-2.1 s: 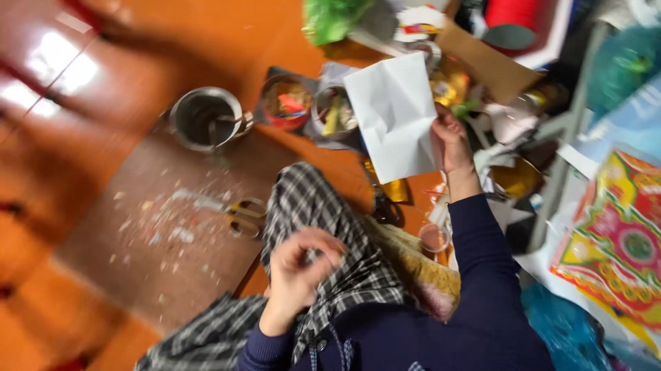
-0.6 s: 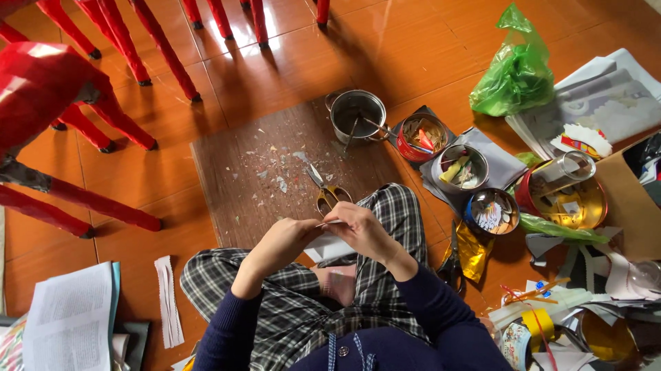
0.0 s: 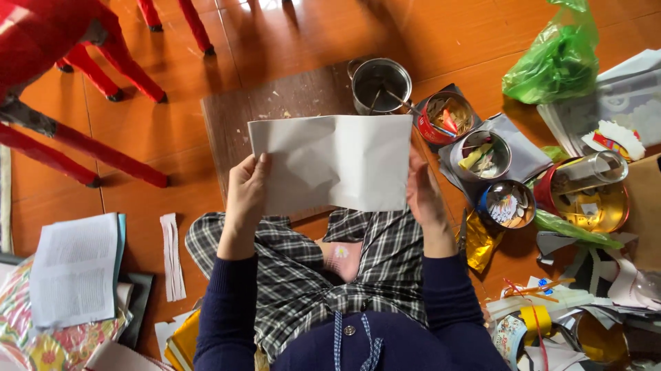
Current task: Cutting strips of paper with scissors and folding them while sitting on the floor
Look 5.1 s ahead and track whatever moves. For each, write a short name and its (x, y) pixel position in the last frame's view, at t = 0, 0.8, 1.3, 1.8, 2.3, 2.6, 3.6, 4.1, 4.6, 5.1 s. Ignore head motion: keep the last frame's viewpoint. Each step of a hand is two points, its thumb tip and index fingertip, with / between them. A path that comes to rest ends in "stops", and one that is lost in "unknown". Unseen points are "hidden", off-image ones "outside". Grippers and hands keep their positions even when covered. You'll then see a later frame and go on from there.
folded white paper sheet: (330, 165) (348, 177) (353, 211) (355, 177) (309, 171) (337, 196) (334, 204) (333, 216) (335, 212) (296, 187)
left hand: (269, 152)/(278, 165) (310, 188)/(304, 182) (295, 209)/(301, 200) (249, 178)/(251, 157) (299, 171)/(297, 159) (330, 195)/(328, 185) (328, 196)/(330, 191) (328, 198)/(332, 192) (314, 201)/(321, 204) (285, 183)/(282, 181)
right hand: (428, 159)/(396, 134) (379, 193)/(394, 177) (395, 195)/(396, 188) (410, 187)/(410, 187) (350, 225)/(339, 226) (346, 188)/(346, 194) (347, 194)/(349, 187) (349, 194)/(351, 190) (359, 173)/(348, 166) (312, 188)/(308, 180)

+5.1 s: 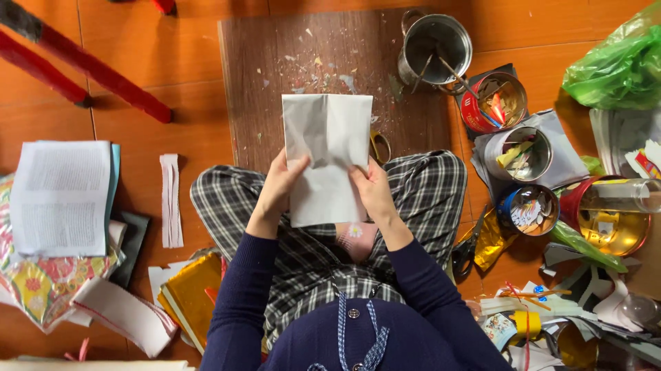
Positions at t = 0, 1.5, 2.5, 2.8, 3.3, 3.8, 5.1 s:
folded white paper sheet: (327, 159) (254, 79) (283, 101) (286, 103) (287, 103) (288, 103) (311, 115)
gold-handled scissors: (378, 144) (356, 148) (342, 183) (343, 181) (343, 182) (342, 183) (350, 171)
left hand: (316, 152)/(312, 148) (278, 125)/(271, 124) (294, 147)/(287, 145) (296, 148)/(290, 147) (298, 148)/(291, 146) (300, 148)/(294, 145) (317, 161)/(311, 157)
right hand: (345, 164)/(342, 154) (344, 166)/(354, 148) (331, 182)/(329, 172) (333, 178)/(332, 171) (332, 181)/(331, 175) (334, 178)/(329, 175) (339, 166)/(342, 159)

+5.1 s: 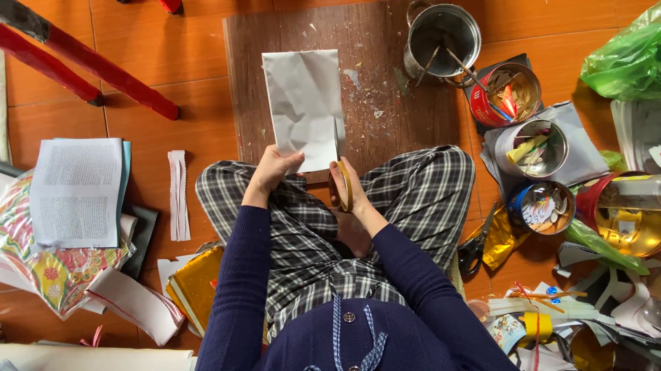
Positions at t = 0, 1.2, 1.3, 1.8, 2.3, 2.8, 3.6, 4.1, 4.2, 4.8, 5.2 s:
folded white paper sheet: (304, 109) (311, 113) (312, 118) (316, 121) (314, 120) (312, 122) (264, 81) (268, 85) (269, 84) (282, 91) (294, 96)
gold-handled scissors: (341, 165) (340, 139) (342, 131) (347, 114) (344, 111) (342, 111) (324, 159) (320, 155) (320, 154) (320, 154) (326, 149)
left hand: (310, 155)/(304, 151) (313, 152)/(307, 149) (312, 156)/(307, 153) (313, 159)/(308, 156) (314, 157)/(308, 156) (314, 158)/(308, 156) (290, 122)/(285, 123) (293, 127)/(287, 130) (293, 127)/(288, 129) (299, 133)/(293, 135) (309, 140)/(302, 140)
right hand: (333, 160)/(338, 153) (336, 130)/(334, 145) (337, 123)/(328, 127) (338, 97)/(328, 107) (337, 101)/(330, 107) (335, 102)/(333, 121) (310, 161)/(316, 156) (308, 156)/(313, 164) (308, 155)/(313, 162) (307, 159)/(326, 139) (317, 149)/(317, 143)

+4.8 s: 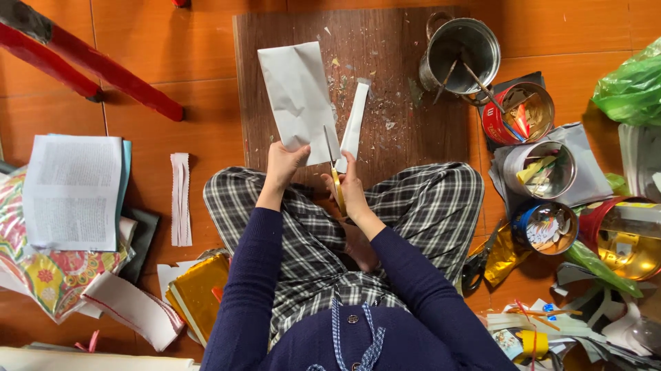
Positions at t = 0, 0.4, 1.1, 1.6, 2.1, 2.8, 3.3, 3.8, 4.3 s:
folded white paper sheet: (299, 103) (311, 110) (313, 121) (314, 125) (325, 134) (325, 134) (308, 120) (397, 147) (482, 234)
gold-handled scissors: (335, 171) (341, 165) (343, 170) (344, 166) (351, 153) (358, 138) (347, 138) (427, 161) (503, 251)
left hand: (314, 147)/(307, 148) (325, 156)/(317, 155) (317, 150)/(302, 124) (318, 153)/(301, 120) (326, 163)/(316, 130) (332, 164)/(325, 137) (321, 150)/(309, 128) (322, 151)/(319, 140) (332, 115)/(330, 107)
right hand: (322, 176)/(341, 155) (332, 165)/(331, 158) (332, 164)/(329, 167) (337, 161)/(330, 166) (345, 148)/(338, 153) (349, 133)/(349, 142) (327, 139)/(337, 128) (406, 177)/(416, 155) (491, 256)/(502, 244)

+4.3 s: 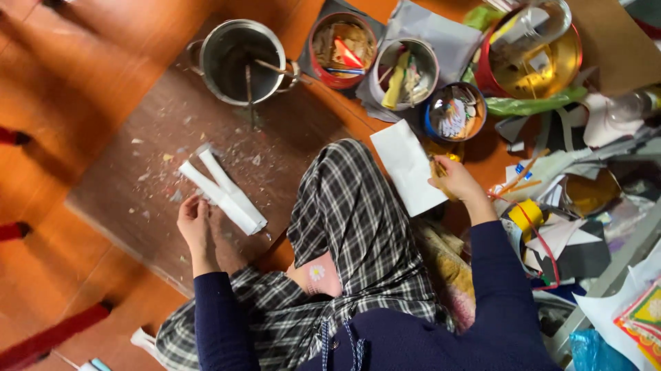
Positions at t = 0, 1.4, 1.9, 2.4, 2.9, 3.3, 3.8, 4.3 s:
gold-handled scissors: (435, 167) (316, 239) (263, 358) (277, 356) (278, 328) (280, 318) (270, 285) (291, 232)
white paper strip: (218, 198) (168, 253) (164, 316) outside outside outside outside (261, 293)
left hand: (204, 200)/(197, 194) (172, 246)/(158, 224) (187, 287)/(163, 280) (224, 357)/(191, 312) (232, 331)/(245, 337) (240, 332)/(257, 337) (261, 324)/(271, 322) (259, 317)/(270, 316)
right hand: (428, 181)/(431, 160) (298, 251)/(289, 227) outside/(249, 346) outside/(251, 324) (293, 329)/(259, 316) (293, 300)/(262, 319) (268, 319)/(246, 281) (283, 262)/(275, 229)

